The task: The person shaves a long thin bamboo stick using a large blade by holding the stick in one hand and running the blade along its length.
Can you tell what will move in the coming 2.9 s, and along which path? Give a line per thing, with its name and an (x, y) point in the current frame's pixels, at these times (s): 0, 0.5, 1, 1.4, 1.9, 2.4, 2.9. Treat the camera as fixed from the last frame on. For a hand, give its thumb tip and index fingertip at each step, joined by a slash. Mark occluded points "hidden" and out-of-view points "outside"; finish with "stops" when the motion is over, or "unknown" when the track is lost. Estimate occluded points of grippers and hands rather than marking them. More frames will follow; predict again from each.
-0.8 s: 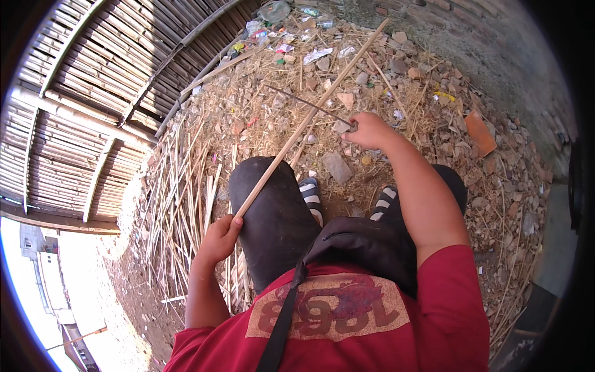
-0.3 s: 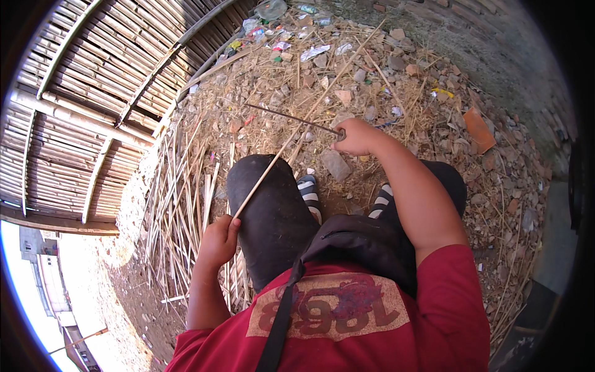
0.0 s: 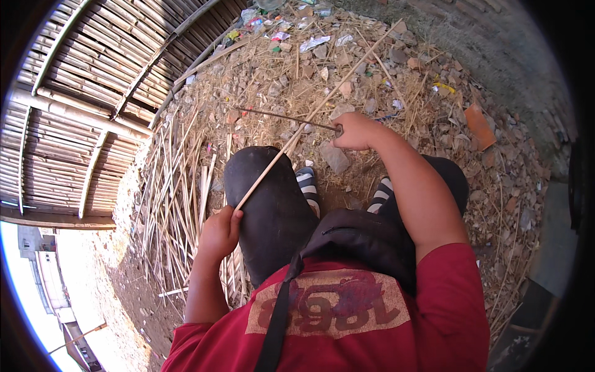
large metal blade: (290, 118) (307, 101) (284, 127) (272, 150) (308, 104) (276, 126) (281, 128)
right hand: (336, 149)/(336, 133) (337, 144)/(340, 130) (334, 151)/(337, 136) (329, 158)/(327, 143) (343, 144)/(341, 131) (329, 152)/(326, 138) (333, 149)/(332, 139)

